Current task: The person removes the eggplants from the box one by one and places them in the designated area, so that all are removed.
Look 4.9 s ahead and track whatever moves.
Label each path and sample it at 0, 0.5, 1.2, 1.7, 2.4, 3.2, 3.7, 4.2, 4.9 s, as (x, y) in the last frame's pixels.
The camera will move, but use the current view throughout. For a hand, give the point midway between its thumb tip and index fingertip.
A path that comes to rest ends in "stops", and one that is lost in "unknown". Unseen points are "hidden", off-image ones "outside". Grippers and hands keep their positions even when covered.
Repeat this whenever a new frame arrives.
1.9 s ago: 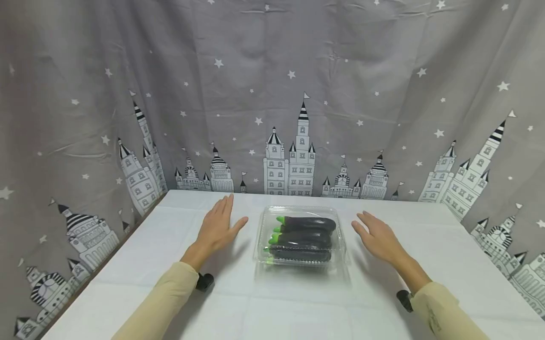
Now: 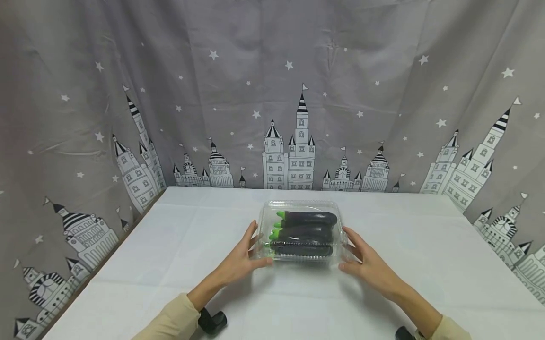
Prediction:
right hand: (329, 244) (330, 241) (331, 241) (331, 241) (331, 238) (336, 234) (336, 236) (337, 235) (334, 239)

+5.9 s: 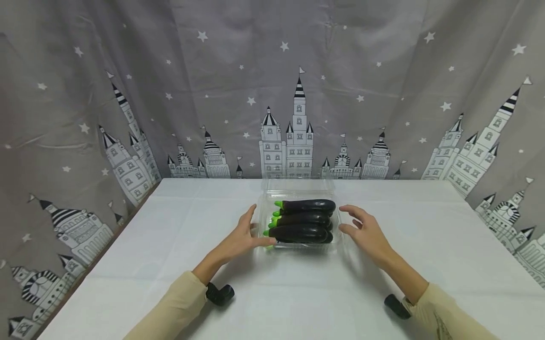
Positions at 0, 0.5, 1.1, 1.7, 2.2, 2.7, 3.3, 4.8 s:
right hand: (329, 216) (313, 201) (301, 198) (297, 199) (295, 201) (295, 204) (298, 204) (304, 199)

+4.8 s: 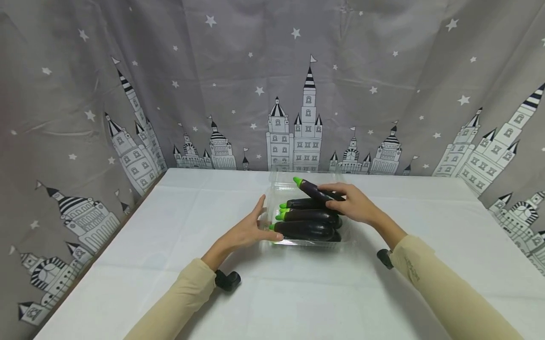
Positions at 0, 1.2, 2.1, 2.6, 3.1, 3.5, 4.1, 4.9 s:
dark purple eggplant: (319, 194) (338, 202) (364, 212) (372, 224) (371, 231) stops
right hand: (312, 195) (328, 200) (350, 204) (354, 214) (350, 223) stops

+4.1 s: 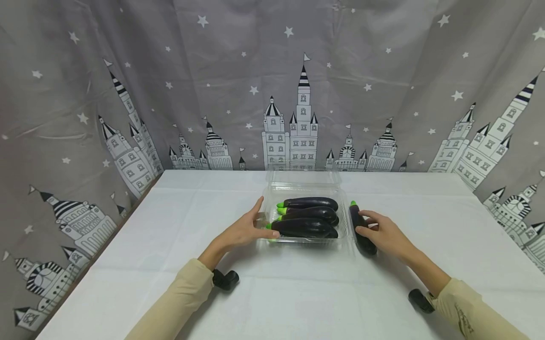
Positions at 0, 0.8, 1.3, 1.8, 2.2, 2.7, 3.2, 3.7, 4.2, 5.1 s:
right hand: (346, 221) (346, 222) (347, 220) (352, 216) (353, 211) (339, 212) (318, 208) (297, 198) (293, 203) (291, 207)

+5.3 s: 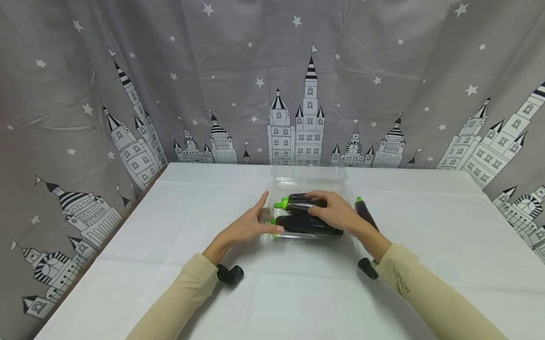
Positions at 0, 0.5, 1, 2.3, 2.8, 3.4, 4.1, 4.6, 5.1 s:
dark purple eggplant: (307, 206) (307, 206) (308, 205) (330, 201) (332, 202) (339, 205) (342, 208) (343, 209) (346, 212)
right hand: (296, 203) (297, 203) (297, 203) (312, 197) (317, 198) (321, 201) (324, 201) (328, 201) (331, 203)

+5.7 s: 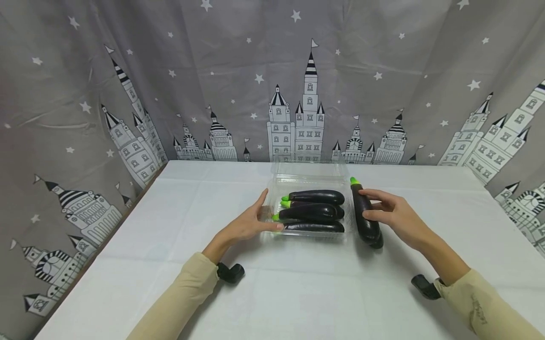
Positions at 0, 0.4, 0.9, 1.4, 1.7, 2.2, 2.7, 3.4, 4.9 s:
dark purple eggplant: (364, 211) (379, 215) (389, 218) (387, 221) (386, 222) (383, 223) (383, 223) (382, 224) (384, 231)
right hand: (350, 202) (364, 203) (373, 206) (370, 211) (368, 212) (369, 212) (369, 213) (369, 212) (345, 205)

